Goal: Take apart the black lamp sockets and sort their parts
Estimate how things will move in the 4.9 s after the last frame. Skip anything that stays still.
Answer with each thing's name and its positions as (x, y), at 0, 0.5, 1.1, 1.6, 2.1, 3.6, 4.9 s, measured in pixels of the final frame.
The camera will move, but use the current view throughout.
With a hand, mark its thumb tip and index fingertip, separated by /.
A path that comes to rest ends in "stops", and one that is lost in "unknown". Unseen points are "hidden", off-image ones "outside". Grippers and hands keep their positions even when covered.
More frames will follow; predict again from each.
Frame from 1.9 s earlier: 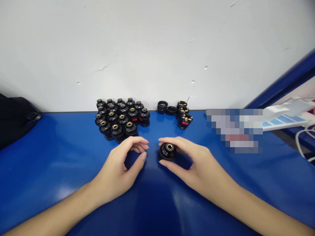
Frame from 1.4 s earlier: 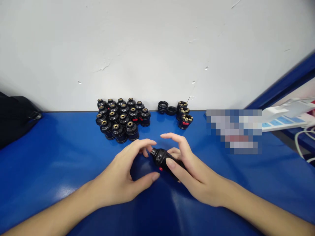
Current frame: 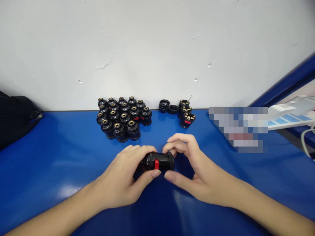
black lamp socket body with red switch: (161, 162) (160, 159) (160, 156) stops
black threaded socket ring: (171, 161) (169, 157) (169, 155) (168, 150) (169, 151) (168, 155) (170, 155)
black domed socket cap: (149, 161) (148, 159) (148, 156) stops
left hand: (157, 170)/(159, 160) (156, 167)/(158, 155) (154, 163)/(158, 152) (154, 159)/(156, 148) (157, 158)/(157, 148) (156, 162)/(156, 152) (156, 164)/(158, 153)
right hand: (165, 166)/(168, 145) (169, 161)/(163, 147) (166, 164)/(161, 148) (165, 157)/(163, 145) (166, 149)/(161, 144) (166, 164)/(161, 144) (164, 164)/(160, 142)

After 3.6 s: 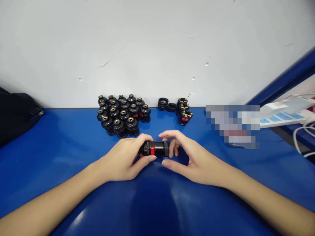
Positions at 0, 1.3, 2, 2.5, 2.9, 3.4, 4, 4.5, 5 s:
right hand: (163, 157)/(159, 139) (162, 157)/(158, 137) (163, 151)/(158, 136) (163, 151)/(161, 138) (165, 148)/(159, 140) (163, 150)/(159, 139) (162, 156)/(160, 140) stops

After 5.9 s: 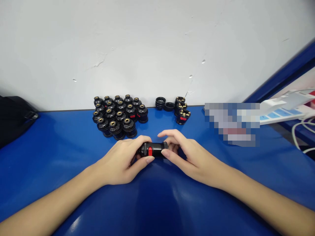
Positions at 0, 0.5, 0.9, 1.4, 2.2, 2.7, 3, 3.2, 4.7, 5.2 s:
black threaded socket ring: (165, 147) (165, 146) (165, 147) (171, 129) (171, 103) stops
black domed socket cap: (143, 149) (143, 148) (142, 148) (143, 148) (143, 149) (142, 148) (142, 149) (143, 149) (141, 147) (139, 143)
left hand: (152, 157)/(153, 148) (151, 156)/(152, 148) (151, 155)/(151, 145) (150, 155)/(152, 146) (150, 156)/(152, 147) (150, 156)/(152, 146) (151, 156)/(150, 144) (152, 155)/(149, 145) (151, 154)/(149, 144) (148, 151)/(145, 138)
right hand: (161, 152)/(158, 139) (162, 151)/(158, 137) (162, 157)/(161, 138) (173, 137)/(167, 122) (170, 105)/(171, 106) (161, 104)/(163, 106) (153, 145)/(162, 162) (153, 148)/(158, 158) (160, 155)/(155, 145) (159, 153)/(174, 156)

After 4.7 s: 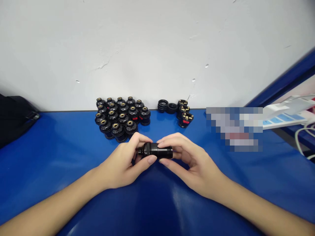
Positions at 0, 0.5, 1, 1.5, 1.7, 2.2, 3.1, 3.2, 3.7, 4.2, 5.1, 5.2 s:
black lamp socket body with red switch: (161, 151) (161, 148) (163, 147) (162, 135) (162, 126) (153, 107) stops
black domed socket cap: (145, 150) (143, 147) (143, 147) (142, 148) (141, 148) (142, 146) (149, 149) (149, 147) (164, 98) stops
black lamp socket with red switch: (145, 116) (145, 116) (145, 116) (145, 116) (145, 116) (145, 116) (145, 116) (145, 116) (145, 116) (145, 116) (156, 140) (158, 146)
left hand: (155, 158)/(152, 147) (152, 155)/(149, 142) (152, 155)/(148, 139) (153, 154)/(146, 140) (153, 154)/(146, 139) (150, 153)/(148, 139) (156, 159)/(153, 140) (153, 154)/(152, 137) (139, 143)/(147, 135) (135, 137)/(141, 123) stops
right hand: (164, 159)/(159, 149) (163, 157)/(178, 160) (167, 154)/(159, 137) (169, 155)/(158, 139) (169, 147)/(159, 128) (166, 123)/(152, 114) (164, 154)/(154, 158) (164, 151)/(156, 157) (169, 100)/(167, 104) (166, 102)/(164, 105) (162, 142)/(152, 137) (164, 149)/(155, 143)

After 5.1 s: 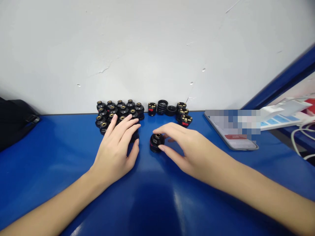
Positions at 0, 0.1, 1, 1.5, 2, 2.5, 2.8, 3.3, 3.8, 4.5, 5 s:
black lamp socket with red switch: (157, 142) (159, 148) (163, 165) (163, 163) (162, 165) (163, 165) (163, 165) (163, 164) (159, 154) stops
left hand: (136, 140)/(143, 125) (137, 141)/(144, 125) (160, 173)/(159, 158) (162, 172)/(160, 157) (163, 175)/(159, 162) (165, 178)/(161, 163) (166, 179)/(159, 166) (165, 176)/(156, 171) (157, 164)/(157, 155) (158, 165)/(156, 158) (158, 164)/(157, 155)
right hand: (163, 144)/(153, 139) (165, 151)/(155, 145) (173, 149)/(162, 148) (172, 148)/(162, 150) (174, 153)/(162, 150) (174, 155)/(164, 151) (174, 156)/(164, 151) (175, 162)/(164, 159) (169, 156)/(162, 146) (167, 164)/(162, 141) (168, 161)/(161, 142)

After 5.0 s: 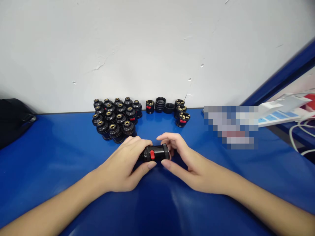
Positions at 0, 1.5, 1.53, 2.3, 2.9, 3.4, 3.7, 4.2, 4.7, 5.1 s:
right hand: (165, 159)/(158, 140) (163, 158)/(158, 147) (163, 159)/(157, 146) (163, 160)/(156, 146) (163, 161)/(157, 145) (164, 159)/(158, 144) (164, 154)/(159, 143) (164, 163)/(163, 137) (164, 154)/(156, 147) (162, 159)/(155, 145)

